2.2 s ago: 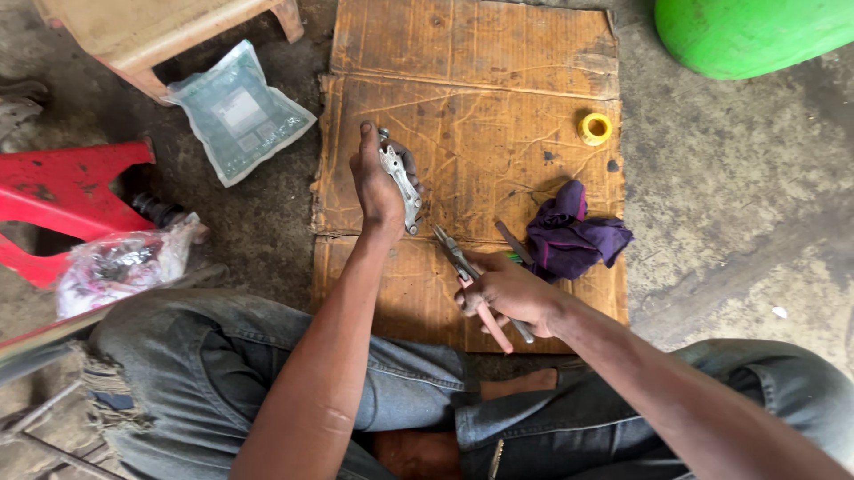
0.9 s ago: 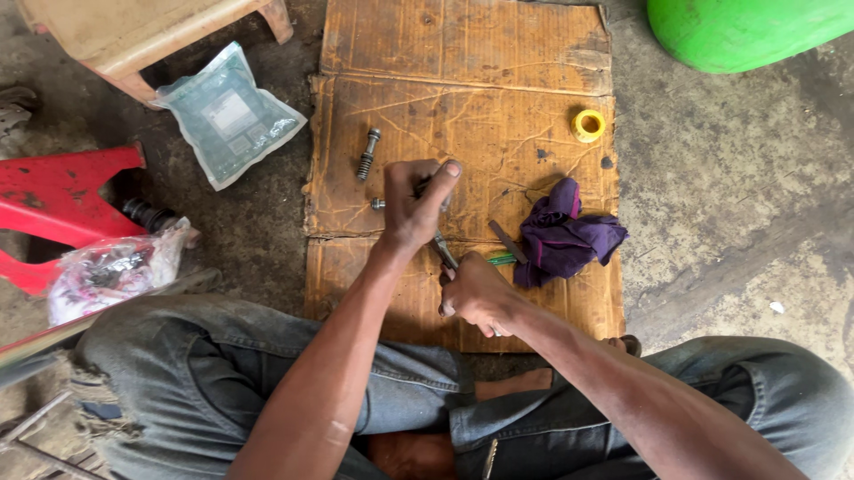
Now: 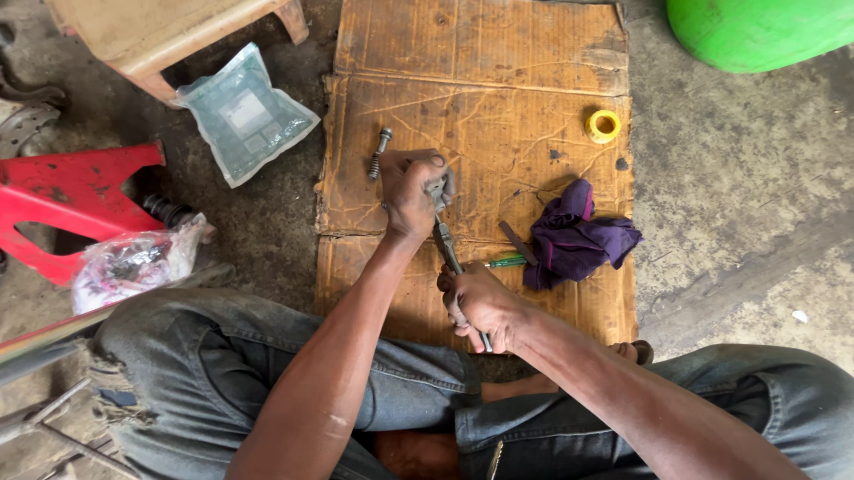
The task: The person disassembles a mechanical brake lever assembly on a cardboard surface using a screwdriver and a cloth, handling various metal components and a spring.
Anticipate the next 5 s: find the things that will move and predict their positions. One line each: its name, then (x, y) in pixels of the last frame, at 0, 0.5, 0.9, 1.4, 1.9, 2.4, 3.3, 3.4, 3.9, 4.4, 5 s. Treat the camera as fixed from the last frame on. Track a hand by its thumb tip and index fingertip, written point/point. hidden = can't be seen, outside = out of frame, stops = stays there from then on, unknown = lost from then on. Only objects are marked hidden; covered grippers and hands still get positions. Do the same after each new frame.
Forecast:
grey metal lever assembly: (439, 189) (413, 186) (398, 179) (403, 179) (419, 188) (434, 198) (430, 191) (425, 194) (428, 204) (418, 199) (451, 199)
pliers with one pink handle: (454, 267) (451, 270) (506, 212) (460, 237) (473, 232) (499, 244) (502, 213) (496, 220) (466, 249) (512, 193) (512, 209)
left hand: (436, 162)/(440, 189) (402, 144)/(418, 168) (376, 136)/(395, 147) (384, 121)/(396, 145) (413, 143)/(426, 159) (440, 144)/(443, 169) (428, 132)/(441, 144) (423, 132)/(428, 146) (441, 147)/(428, 176) (403, 134)/(399, 161) (453, 197)/(454, 198)
right hand: (457, 301)/(460, 310) (444, 308)/(431, 294) (499, 251)/(498, 226) (477, 268)/(482, 250) (529, 236)/(507, 224) (523, 227)/(520, 215) (526, 234)/(520, 226) (522, 240)/(517, 231) (528, 239)/(506, 242) (515, 214)/(519, 202) (503, 213)/(506, 214)

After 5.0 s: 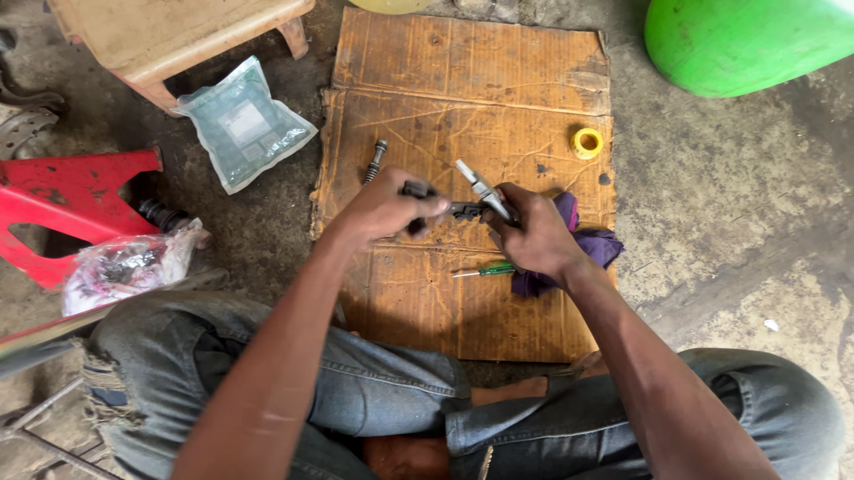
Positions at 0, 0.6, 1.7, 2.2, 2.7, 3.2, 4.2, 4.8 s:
grey metal lever assembly: (440, 205) (412, 178) (425, 181) (429, 177) (424, 185) (481, 233) (447, 205) (458, 216)
pliers with one pink handle: (494, 200) (496, 199) (517, 158) (502, 210) (471, 255) stops
purple cloth: (586, 244) (586, 244) (586, 244) (586, 244) (550, 243) (505, 186) (594, 237) (594, 237)
dark brown sandpaper strip: (507, 246) (507, 246) (507, 246) (507, 246) (507, 246) (507, 243) (507, 237) (478, 200)
left hand: (442, 203)/(443, 204) (415, 179)/(415, 181) (428, 183)/(429, 191) (416, 171)/(422, 178) (416, 185)/(421, 187) (484, 233)/(485, 248) (440, 189)/(465, 218) (450, 216)/(458, 214)
right hand: (489, 219)/(492, 221) (517, 239)/(511, 221) (539, 209)/(544, 191) (488, 246)/(520, 215) (550, 239)/(561, 213) (500, 196)/(517, 188) (504, 235)/(521, 218) (493, 202)/(479, 195)

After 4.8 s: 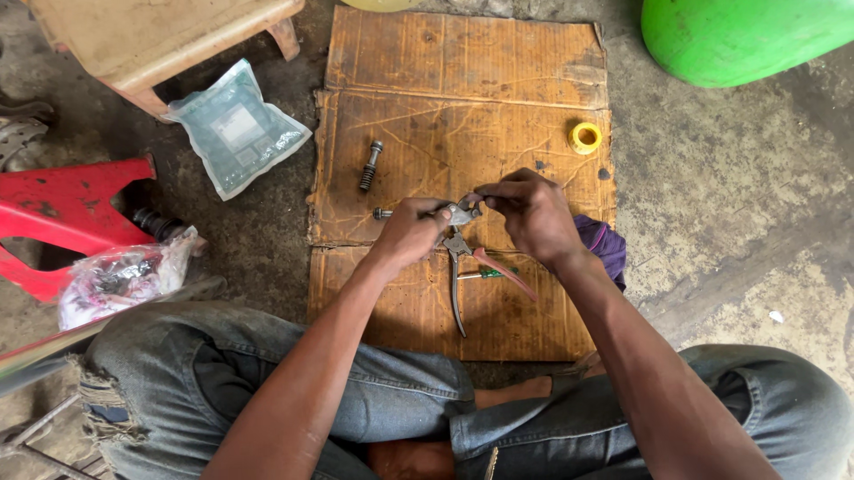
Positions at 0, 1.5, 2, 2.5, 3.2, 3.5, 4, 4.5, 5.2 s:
grey metal lever assembly: (455, 215) (472, 215) (452, 210) (406, 200) (430, 218) (422, 218) (412, 214) stops
dark brown sandpaper strip: (475, 199) (486, 191) (488, 217) (459, 197) (456, 208) (450, 222) (447, 210) stops
left hand: (447, 215)/(455, 213) (464, 219)/(470, 219) (447, 209)/(451, 194) (364, 162)/(405, 189) (390, 182)/(428, 211) (382, 180)/(414, 200) (401, 176)/(412, 205) (404, 178)/(415, 205) (398, 178)/(410, 205)
right hand: (491, 200)/(476, 193) (502, 190)/(489, 181) (484, 210)/(485, 206) (456, 208)/(455, 210) (456, 219)/(454, 229) (447, 226)/(450, 239) (452, 214)/(454, 228) stops

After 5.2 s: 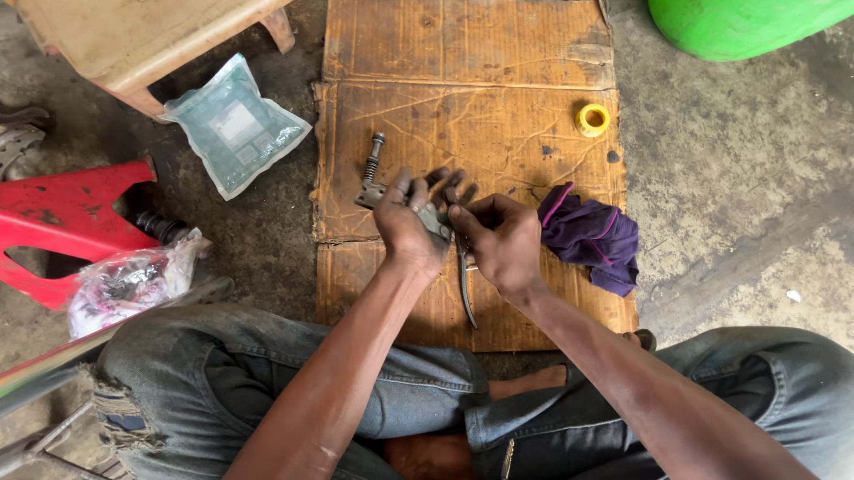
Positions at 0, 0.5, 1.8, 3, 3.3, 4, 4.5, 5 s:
dark brown sandpaper strip: (455, 205) (455, 210) (460, 202) (447, 209) (445, 205) stops
left hand: (400, 172)/(414, 200) (404, 167)/(430, 196) (400, 160)/(414, 193) (398, 162)/(422, 194) (411, 162)/(409, 176) (399, 173)/(405, 194) stops
right hand: (461, 209)/(462, 217) (457, 215)/(461, 223) (464, 202)/(467, 212) (451, 226)/(446, 209) (451, 225)/(449, 212) (449, 222)/(451, 206) (446, 225)/(444, 209) (457, 225)/(450, 192)

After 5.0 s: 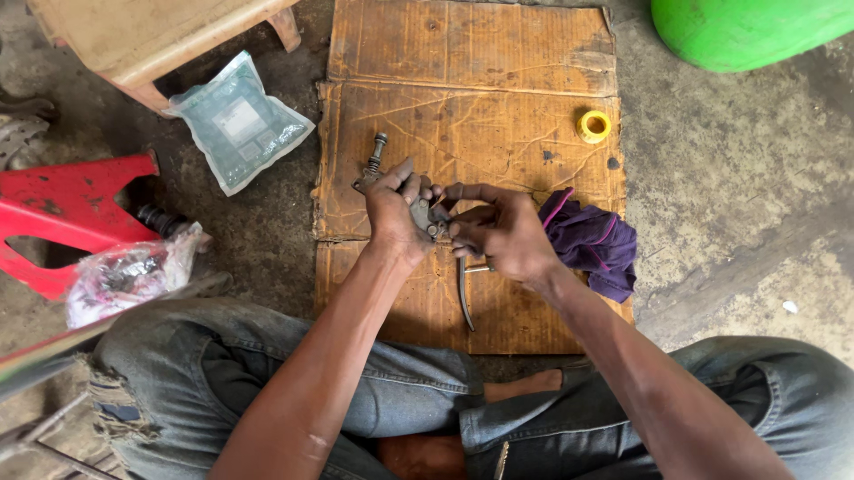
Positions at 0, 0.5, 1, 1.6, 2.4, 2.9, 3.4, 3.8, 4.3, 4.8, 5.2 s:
dark brown sandpaper strip: (442, 208) (443, 205) (452, 211) (454, 212) (470, 190) (469, 182) (461, 186) (471, 183) (450, 191) (473, 182) (452, 192)
left hand: (402, 161)/(402, 192) (393, 162)/(399, 191) (396, 191)/(408, 208) (397, 187)/(410, 216) (387, 166)/(401, 196) (384, 172)/(397, 199) (393, 182)/(400, 205) (388, 170)/(399, 198) (400, 178)/(405, 207) (394, 166)/(398, 194) (400, 171)/(402, 184)
right hand: (459, 225)/(453, 193) (450, 218)/(449, 215) (457, 219)/(455, 222) (453, 221)/(454, 225) (474, 192)/(465, 193) (466, 209)/(463, 195) (452, 217)/(455, 205) (461, 205)/(454, 210) (455, 216)/(455, 218) (463, 206)/(454, 209) (457, 217)/(458, 217)

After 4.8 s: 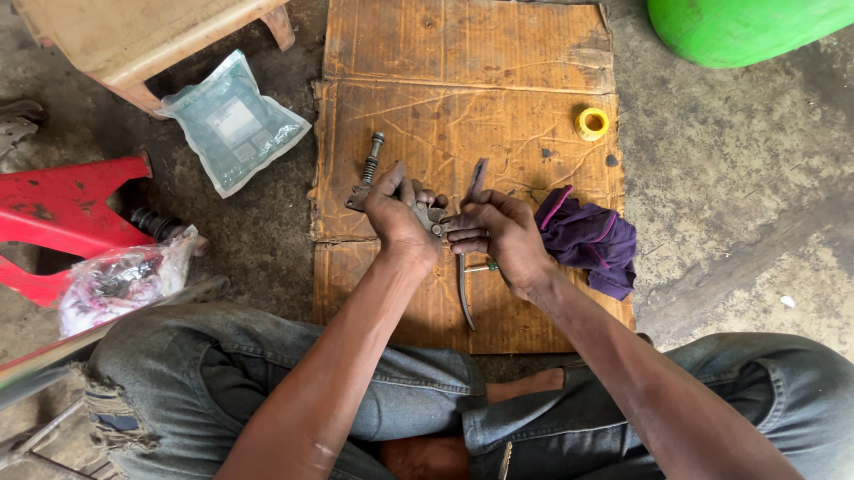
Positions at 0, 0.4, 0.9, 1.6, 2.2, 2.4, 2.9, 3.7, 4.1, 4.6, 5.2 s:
dark brown sandpaper strip: (476, 183) (455, 194) (471, 189) (462, 191) (455, 195) (447, 196) (469, 175) (456, 186) (488, 167) (484, 190) (491, 204)
left hand: (396, 166)/(400, 196) (402, 172)/(404, 185) (403, 158)/(404, 195) (410, 158)/(410, 193) (411, 153)/(405, 188) (413, 158)/(406, 194) (399, 156)/(410, 196) (422, 170)/(433, 195) (419, 159)/(429, 184) (417, 169)/(430, 196) (413, 169)/(424, 193)
right hand: (466, 208)/(457, 210) (460, 219)/(461, 219) (466, 214)/(457, 213) (468, 218)/(463, 211) (463, 221)/(457, 215) (463, 221)/(462, 221) (473, 204)/(468, 208) (456, 214)/(453, 215) (480, 199)/(479, 195) (464, 215)/(469, 210) (459, 216)/(460, 216)

